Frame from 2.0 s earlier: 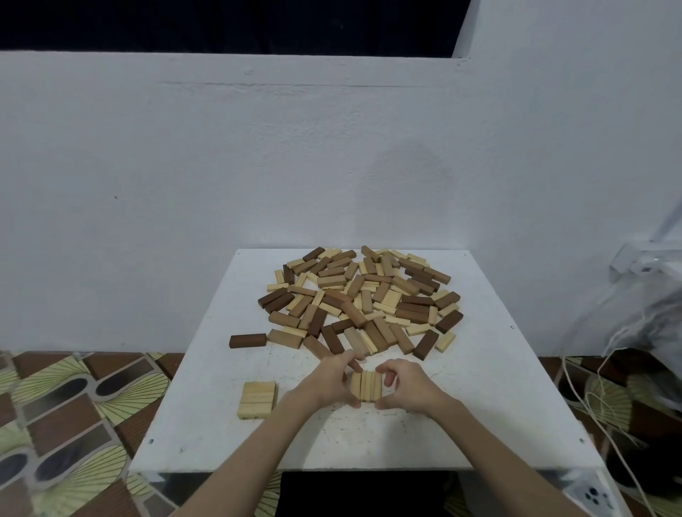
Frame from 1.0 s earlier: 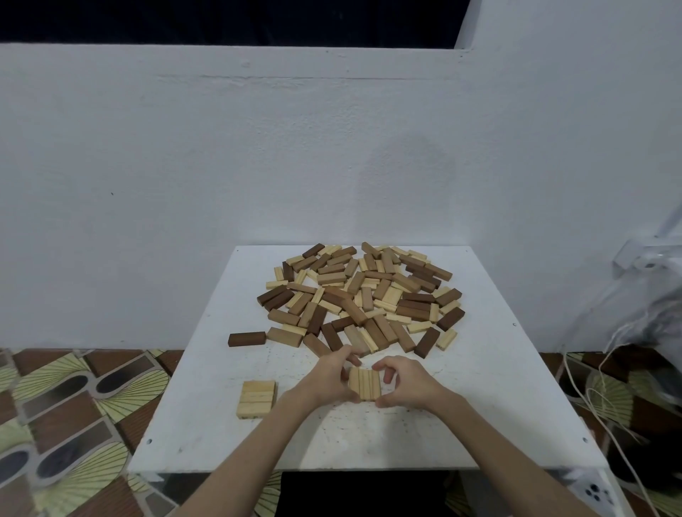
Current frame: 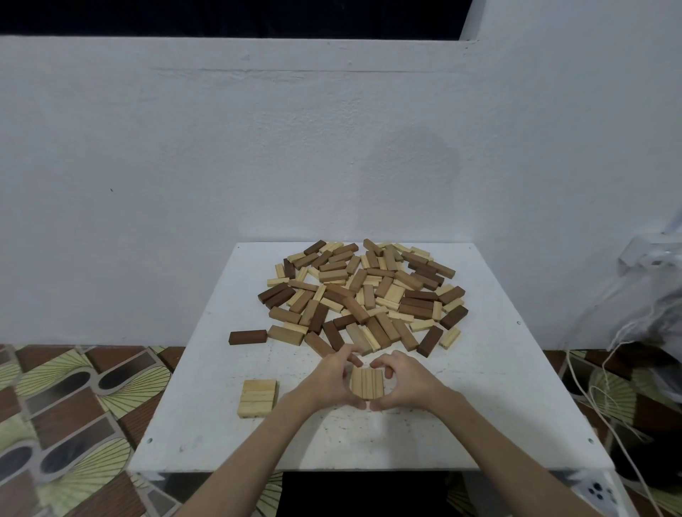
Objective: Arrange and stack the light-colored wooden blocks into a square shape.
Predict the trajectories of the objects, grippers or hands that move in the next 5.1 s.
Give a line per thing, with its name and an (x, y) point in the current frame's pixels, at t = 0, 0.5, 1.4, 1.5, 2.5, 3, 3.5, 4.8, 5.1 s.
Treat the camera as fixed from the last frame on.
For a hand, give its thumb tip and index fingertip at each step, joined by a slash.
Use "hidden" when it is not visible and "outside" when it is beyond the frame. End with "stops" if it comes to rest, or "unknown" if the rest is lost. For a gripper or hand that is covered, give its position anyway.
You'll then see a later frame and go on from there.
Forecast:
row of three light wooden blocks: (368, 383) (367, 383) (291, 378) (279, 382) (259, 389) (258, 391) stops
left hand: (367, 406)/(365, 349) (367, 404)/(365, 350) (291, 400)/(291, 340) (280, 402)/(278, 341) (255, 409)/(255, 348) (254, 412)/(251, 344) (254, 415)/(257, 348) (217, 404)/(224, 357) (219, 382)/(229, 369)
right hand: (367, 403)/(368, 360) (365, 400)/(367, 365) (284, 399)/(295, 359) (271, 402)/(282, 364) (249, 412)/(264, 371) (253, 415)/(270, 359) (256, 417)/(270, 373) (270, 380)/(292, 345) (286, 388)/(296, 364)

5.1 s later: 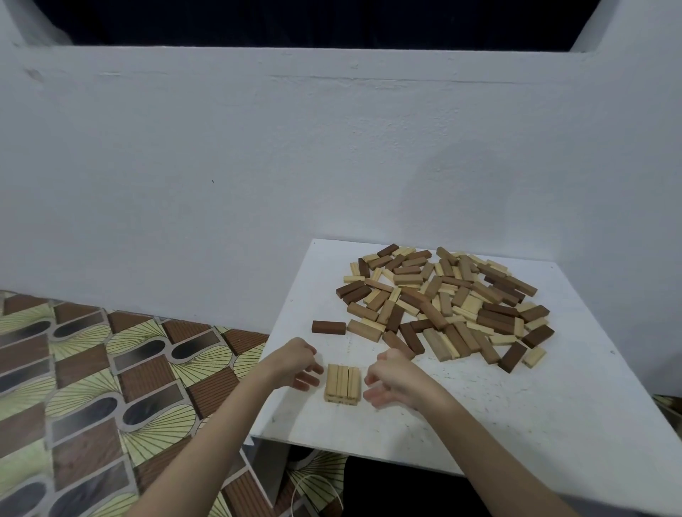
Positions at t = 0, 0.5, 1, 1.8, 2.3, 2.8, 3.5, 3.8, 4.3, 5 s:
light wooden block: (534, 356) (534, 356) (534, 356) (534, 356) (534, 356) (534, 356) (541, 360) (544, 361) (511, 400) (469, 384)
light wooden block: (449, 345) (449, 345) (449, 345) (449, 345) (449, 345) (449, 345) (460, 364) (465, 372) (474, 387) (458, 384)
light wooden block: (503, 339) (503, 339) (503, 339) (503, 339) (503, 339) (503, 339) (503, 339) (503, 339) (504, 340) (504, 365)
dark brown wooden block: (511, 356) (511, 356) (511, 356) (511, 356) (511, 356) (511, 356) (511, 356) (511, 356) (511, 356) (516, 375)
left hand: (310, 364)/(315, 353) (321, 361)/(321, 350) (313, 365)/(317, 359) (309, 374)/(317, 380) (317, 362)/(321, 365) (384, 343)/(394, 342) (449, 365)/(444, 353) (466, 361)/(455, 351) (504, 410)/(483, 354) (477, 392)/(472, 365)
right hand: (373, 379)/(378, 359) (366, 371)/(371, 354) (376, 373)/(377, 355) (366, 380)/(365, 374) (372, 376)/(369, 368) (439, 361)/(429, 352) (528, 369)/(516, 348) (544, 381)/(541, 344) (525, 368)/(518, 330) (524, 377)/(504, 344)

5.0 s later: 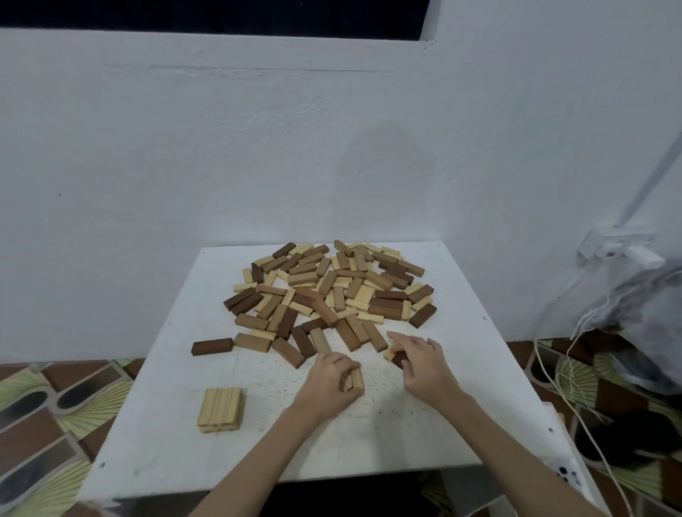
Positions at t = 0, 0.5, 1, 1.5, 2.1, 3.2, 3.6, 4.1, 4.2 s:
light wooden block: (357, 378) (350, 382) (351, 389) (331, 386) (326, 384) stops
light wooden block: (347, 381) (335, 386) (341, 393) (325, 399) (324, 397) (327, 393) stops
light wooden block: (391, 351) (362, 375) (357, 376) (326, 375) stops
left hand: (364, 385)/(361, 358) (349, 407)/(344, 354) (332, 391)/(341, 353) (327, 405)/(324, 359) (320, 402)/(311, 363) (318, 396)/(309, 366) (319, 394)/(306, 367) stops
right hand: (407, 360)/(388, 331) (375, 379)/(372, 348) (334, 406)/(361, 352) (336, 401)/(326, 349) (348, 390)/(346, 364) (348, 385)/(348, 363) stops

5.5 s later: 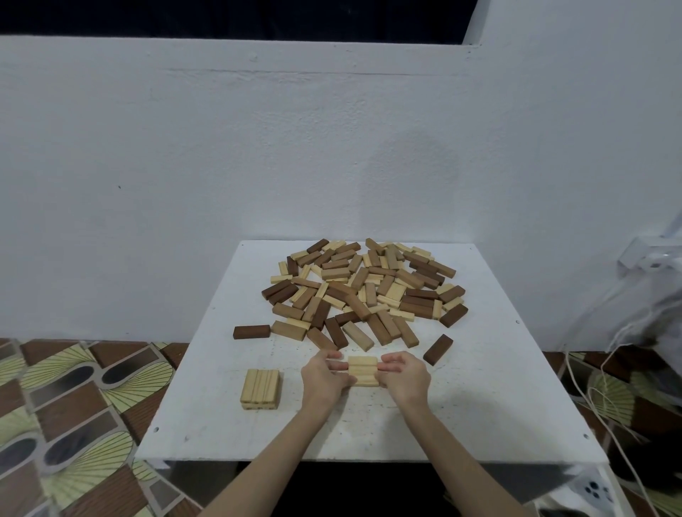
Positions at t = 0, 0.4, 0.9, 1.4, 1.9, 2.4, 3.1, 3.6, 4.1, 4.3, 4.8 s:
light wooden block: (362, 371) (342, 352) (277, 365) (258, 381) stops
light wooden block: (364, 381) (344, 362) (275, 377) (254, 395) (253, 394) (254, 394) (254, 394) (259, 394) (259, 394) (259, 394) (254, 394)
light wooden block: (362, 361) (342, 341) (279, 353) (260, 370) stops
left hand: (353, 381)/(340, 360) (331, 363)/(321, 340) (265, 377)/(254, 351) (247, 393)/(238, 366) (247, 393)/(237, 367) (248, 393)/(238, 365) (257, 408)/(256, 326) (261, 414)/(262, 339) (259, 411)/(263, 339) (258, 412)/(263, 338) (256, 418)/(257, 336)
right hand: (375, 377)/(380, 362) (358, 359)/(363, 342) (292, 374)/(299, 356) (272, 389)/(278, 369) (271, 389)/(277, 370) (273, 387)/(280, 368) (262, 416)/(264, 327) (264, 413)/(264, 326) (261, 408)/(261, 328) (263, 412)/(260, 327) (266, 409)/(267, 328)

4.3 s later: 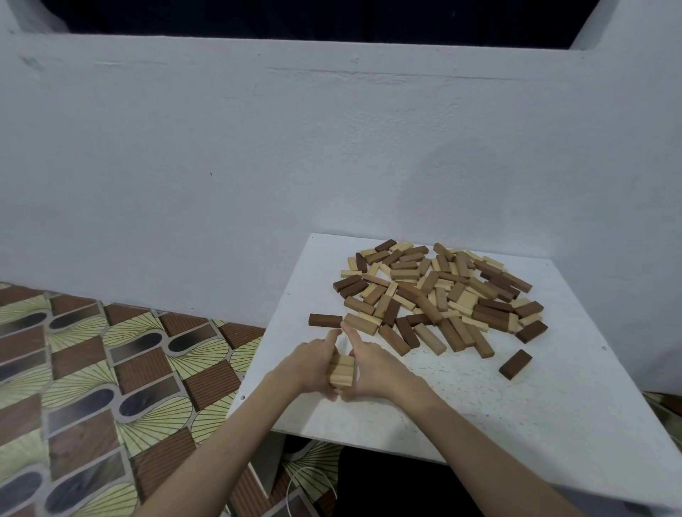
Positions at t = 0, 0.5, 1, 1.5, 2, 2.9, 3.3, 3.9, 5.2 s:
light wooden block: (369, 318) (369, 318) (369, 318) (369, 318) (369, 318) hidden hidden hidden (428, 366)
light wooden block: (474, 323) (474, 323) (474, 323) (474, 323) (474, 323) (482, 332) (486, 336) hidden (453, 380)
left hand: (334, 397)/(340, 328) (334, 402)/(335, 325) (329, 324)/(315, 341) (329, 322)/(319, 342) (374, 325)/(372, 326) (378, 328)/(381, 311) (377, 324)/(378, 314) (397, 309)/(389, 300) (435, 360)/(422, 351)
right hand: (341, 397)/(341, 317) (346, 395)/(348, 318) (356, 338)/(370, 342) (357, 335)/(366, 342) (422, 355)/(411, 349) (489, 335)/(478, 316) (489, 336)/(482, 322) (466, 314)/(458, 308) (475, 358)/(477, 366)

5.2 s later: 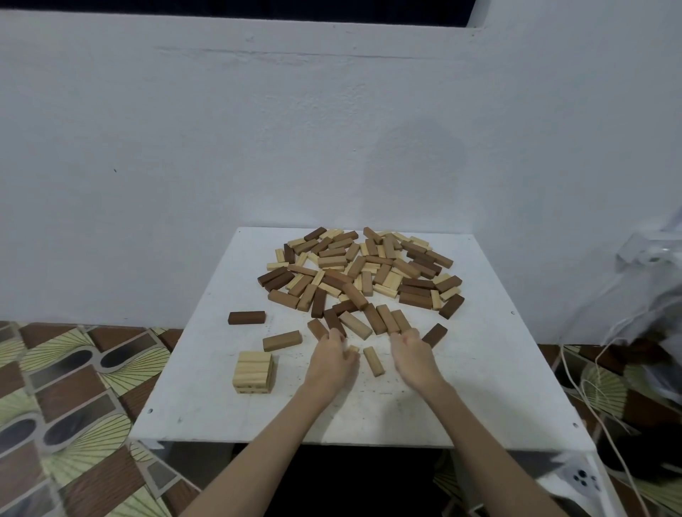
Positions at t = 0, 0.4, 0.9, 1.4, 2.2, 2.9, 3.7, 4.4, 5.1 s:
light wooden block: (352, 351) (354, 363) (358, 364) (351, 363) (352, 362) (352, 363) (353, 362) (352, 357) (273, 348)
light wooden block: (374, 361) (374, 361) (372, 362) (361, 363) (362, 362) (362, 363) (361, 362) (360, 357) (283, 348)
light wooden block: (395, 348) (388, 355) (383, 361) (372, 362) (372, 361) (372, 362) (371, 362) (371, 357) (293, 348)
left hand: (354, 345)/(343, 337) (347, 359)/(345, 348) (354, 357)/(349, 348) (351, 357)/(343, 346) (362, 386)/(359, 332) (363, 382)/(362, 332) (363, 383)/(360, 329) (364, 378)/(360, 323) (283, 365)/(280, 310)
right hand: (391, 337)/(395, 345) (384, 354)/(394, 338) (383, 361)/(385, 353) (369, 364)/(374, 355) (363, 381)/(364, 329) (361, 381)/(363, 329) (361, 384)/(360, 325) (358, 376)/(357, 318) (274, 369)/(285, 318)

